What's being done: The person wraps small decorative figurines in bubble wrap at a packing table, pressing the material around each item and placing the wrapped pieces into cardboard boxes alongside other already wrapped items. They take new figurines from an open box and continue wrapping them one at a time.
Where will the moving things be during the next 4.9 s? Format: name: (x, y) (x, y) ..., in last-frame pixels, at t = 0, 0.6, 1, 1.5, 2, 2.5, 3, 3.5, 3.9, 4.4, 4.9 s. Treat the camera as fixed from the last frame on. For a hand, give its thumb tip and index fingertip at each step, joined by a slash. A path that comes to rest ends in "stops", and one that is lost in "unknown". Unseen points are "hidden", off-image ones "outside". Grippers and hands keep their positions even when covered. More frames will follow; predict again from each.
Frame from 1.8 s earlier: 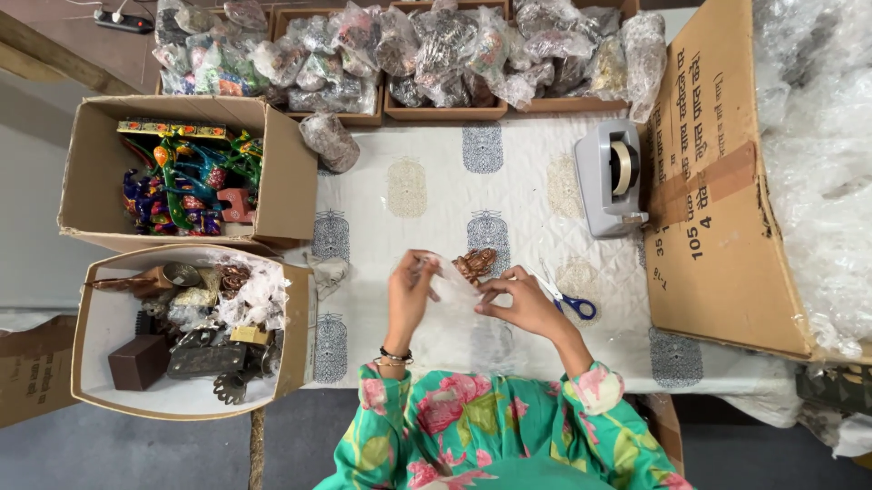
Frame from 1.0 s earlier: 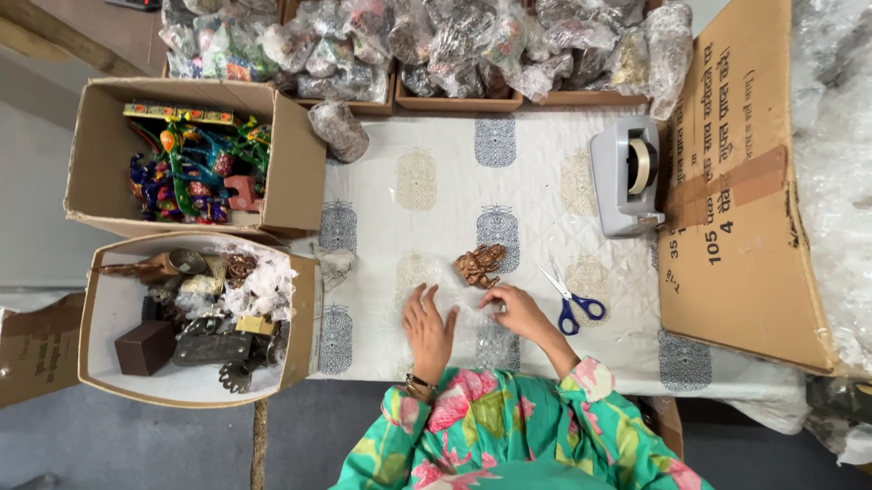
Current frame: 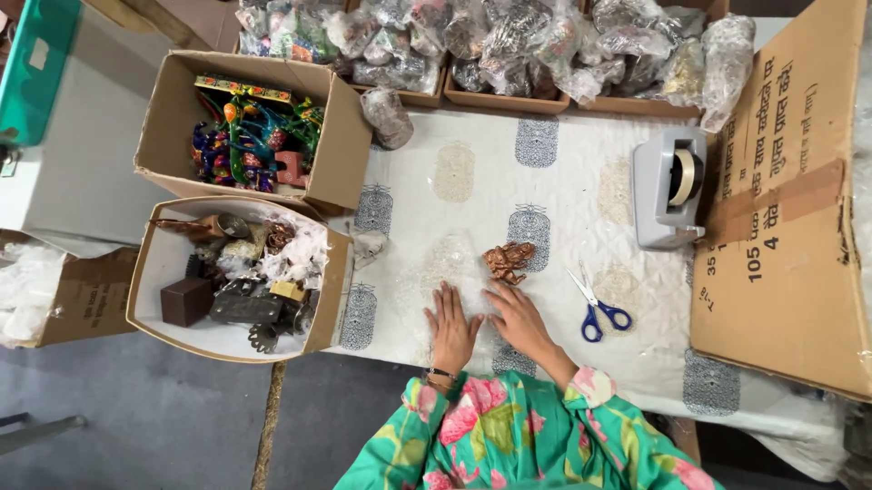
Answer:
copper-coloured figurine: (508, 261) (508, 261) (508, 261) (508, 261) (508, 261) (517, 251) (520, 253) (520, 255) (539, 259) (475, 285) (480, 284)
clear bubble wrap sheet: (466, 279) (449, 266) (444, 258) (440, 256) (440, 254) (442, 260) (442, 260) (442, 260) (461, 263) stops
left hand: (483, 318)/(452, 284) (469, 339)/(451, 280) (439, 329)/(445, 263) (448, 284)/(446, 255) (446, 280)/(454, 254) (450, 313)/(439, 268) (450, 335)/(439, 270) (428, 303)/(428, 272) (461, 309)/(463, 271) (449, 296)/(445, 271) (436, 297)/(414, 273)
right hand: (492, 317)/(486, 291) (446, 310)/(449, 276) (459, 301)/(466, 265) (472, 302)/(475, 271) (479, 280)/(482, 264) (491, 261)/(521, 240) (493, 261)/(520, 239) (491, 263)/(522, 243) (515, 270)/(544, 240) (485, 311)/(461, 263) (479, 308)/(482, 265)

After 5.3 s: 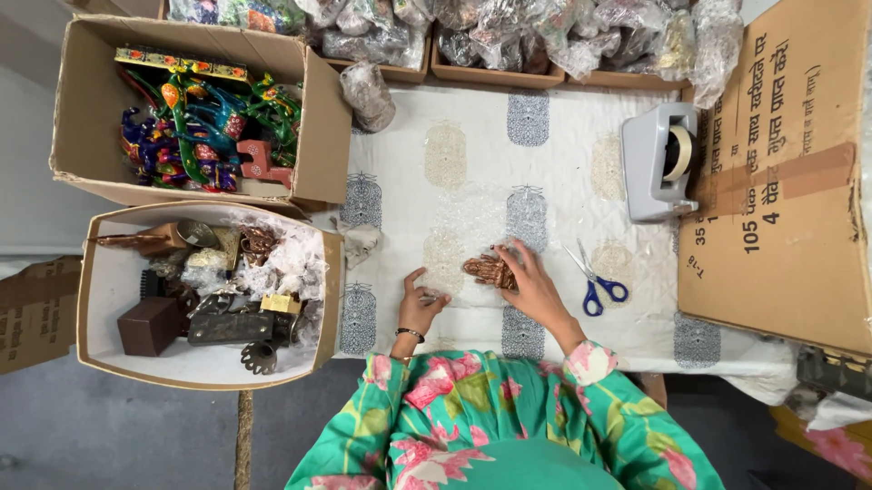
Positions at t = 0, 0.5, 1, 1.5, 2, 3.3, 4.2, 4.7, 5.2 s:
clear bubble wrap sheet: (476, 248) (478, 250) (487, 249) (497, 247) (494, 245) (484, 241) stops
left hand: (448, 297)/(424, 269) (445, 303)/(422, 274) (441, 304)/(420, 277) (481, 327)/(480, 313) (485, 315)/(482, 307) (331, 319)/(311, 314) (441, 325)/(448, 308) (436, 321)/(439, 308) (508, 313)/(509, 300)
right hand: (498, 289)/(497, 249) (506, 314)/(496, 307) (524, 320)/(510, 309) (521, 320)/(514, 311) (519, 320)/(515, 311) (506, 311)/(503, 305) (525, 319)/(522, 301) (527, 316)/(525, 307) (534, 316)/(536, 307)

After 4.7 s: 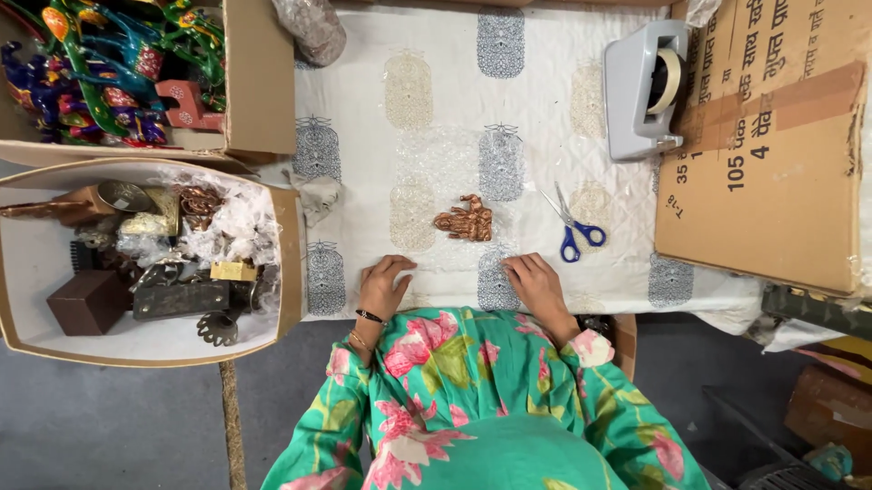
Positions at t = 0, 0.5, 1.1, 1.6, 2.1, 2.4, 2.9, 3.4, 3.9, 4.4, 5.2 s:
left hand: (411, 280)/(414, 267) (488, 270)/(488, 256) (502, 269)/(501, 261) (501, 255)/(494, 255) (477, 277)/(478, 256) (457, 266)/(462, 256) (458, 245)/(458, 238) (427, 247)/(428, 237) (433, 250)/(419, 247) (439, 256)/(450, 247) (310, 282)/(305, 280)
right hand: (507, 271)/(505, 262) (514, 272)/(516, 263) (518, 261)/(527, 251) (514, 260)/(529, 254) (515, 259)/(531, 242) (485, 283)/(491, 248) (488, 253)/(486, 240) (486, 244)/(484, 237) (476, 228)/(473, 214) (477, 226)/(481, 222) (471, 218)/(475, 214)

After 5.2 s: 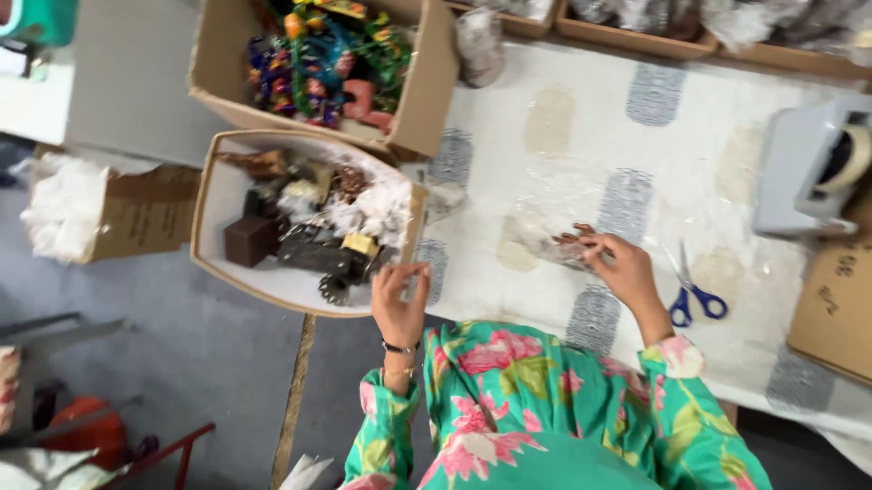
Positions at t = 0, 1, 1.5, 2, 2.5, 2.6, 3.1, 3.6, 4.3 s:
copper-coloured figurine: (578, 242) (578, 252) (580, 255) (585, 247) (585, 246) (586, 247) (599, 246) (603, 237) (589, 250)
clear bubble wrap sheet: (576, 220) (574, 228) (583, 233) (581, 226) (583, 226) (583, 227) (600, 231) (598, 227) (582, 251)
left hand: (428, 270)/(424, 267) (524, 279)/(531, 271) (564, 280)/(580, 271) (570, 282)/(583, 262) (573, 278)/(585, 251) (571, 275)/(586, 250) (583, 259)/(597, 237) (584, 252)/(586, 228) (550, 256)/(547, 244)
right hand: (584, 254)/(588, 251) (591, 260)/(598, 259) (617, 248)/(622, 241) (583, 297)/(591, 260) (594, 278)/(593, 247) (594, 274)/(594, 246) (611, 263)/(615, 231) (603, 253)/(609, 221) (604, 247)/(609, 233)

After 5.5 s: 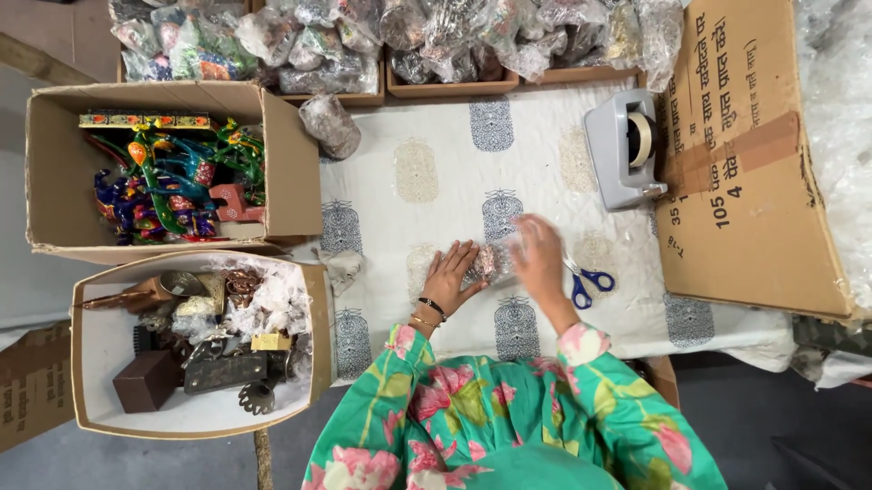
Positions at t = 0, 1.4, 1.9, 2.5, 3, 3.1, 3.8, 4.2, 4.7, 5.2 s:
copper-coloured figurine: (482, 263) (471, 260) (471, 264) (472, 271) (481, 272) (480, 272) (483, 276) (484, 281) (492, 275) (496, 249)
clear bubble wrap sheet: (484, 264) (471, 262) (471, 266) (486, 263) (481, 274) (480, 273) (483, 277) (484, 282) (496, 273) (502, 243)
left hand: (486, 284)/(475, 244) (472, 244)/(466, 237) (476, 251)/(467, 250) (461, 265)/(460, 261) (477, 276)/(472, 264) (478, 279)/(476, 266) (484, 285)/(480, 262) (480, 282)/(480, 267) (485, 272)/(485, 259) (486, 243)/(481, 235)
right hand: (508, 247)/(511, 220) (470, 289)/(485, 241) (471, 290)/(486, 243) (530, 259)/(552, 239) (487, 276)/(479, 255) (488, 275)/(480, 255) (490, 276)/(484, 266) (491, 275)/(489, 269) (531, 259)/(533, 244) (669, 167)/(684, 160)

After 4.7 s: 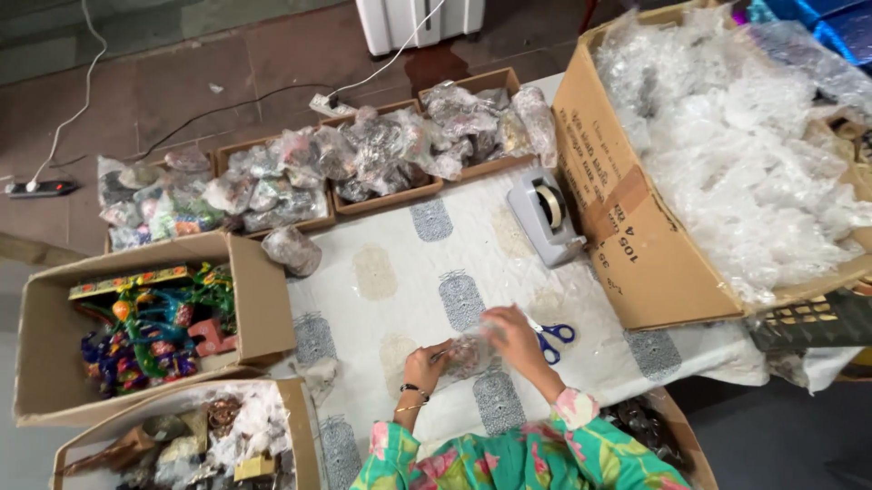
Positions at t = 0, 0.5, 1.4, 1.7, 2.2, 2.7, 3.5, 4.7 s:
copper-coloured figurine: (461, 355) (461, 331) (461, 324) (461, 325) (462, 323) (463, 322) (462, 316) (454, 336)
clear bubble wrap sheet: (463, 353) (465, 323) (465, 315) (463, 320) (464, 318) (465, 316) (465, 310) (456, 329)
strip of clear tape: hidden hidden hidden (574, 215) (579, 222) (579, 224) (579, 219) (523, 299)
left hand: (453, 354)/(451, 341) (449, 327)/(445, 321) (446, 322)/(446, 319) (448, 322)/(448, 319) (448, 321)/(447, 318) (447, 320)/(447, 317) (448, 316)/(447, 314) (439, 336)/(440, 332)
right hand: (484, 332)/(482, 318) (574, 227)/(585, 218) (577, 217)/(581, 216) (579, 222)/(580, 216) (584, 230)/(592, 230) (581, 235)/(593, 235) (579, 228)/(590, 232) (549, 295)/(555, 294)

